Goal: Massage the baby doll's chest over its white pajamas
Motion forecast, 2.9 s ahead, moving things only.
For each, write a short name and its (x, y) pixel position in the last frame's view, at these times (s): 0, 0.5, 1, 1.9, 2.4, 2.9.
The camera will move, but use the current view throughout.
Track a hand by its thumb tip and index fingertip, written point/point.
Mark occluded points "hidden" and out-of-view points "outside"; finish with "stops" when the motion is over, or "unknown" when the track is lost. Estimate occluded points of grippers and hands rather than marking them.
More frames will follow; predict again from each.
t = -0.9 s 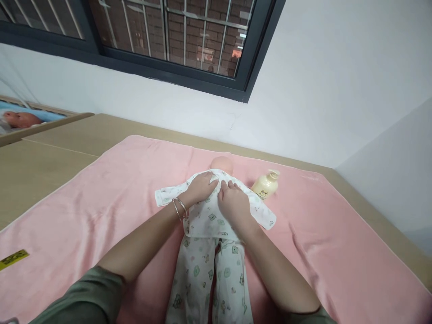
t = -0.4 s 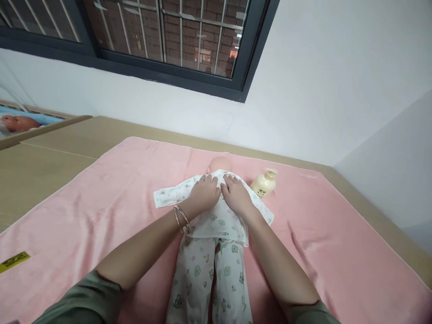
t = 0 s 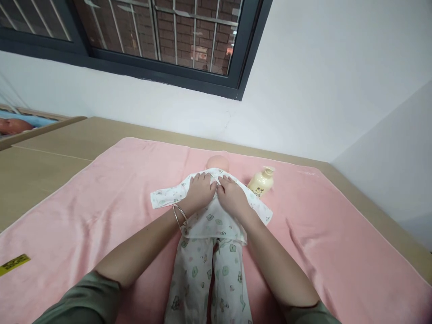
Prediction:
left hand: (214, 183)/(212, 180) (213, 178)/(213, 178) (211, 173)/(213, 169) (218, 176)/(221, 172) (241, 159)/(256, 163) (242, 163)/(259, 165)
right hand: (219, 185)/(217, 179) (221, 182)/(224, 166) (218, 182)/(219, 170) (238, 172)/(238, 158) (264, 170)/(269, 155) (262, 170)/(256, 169)

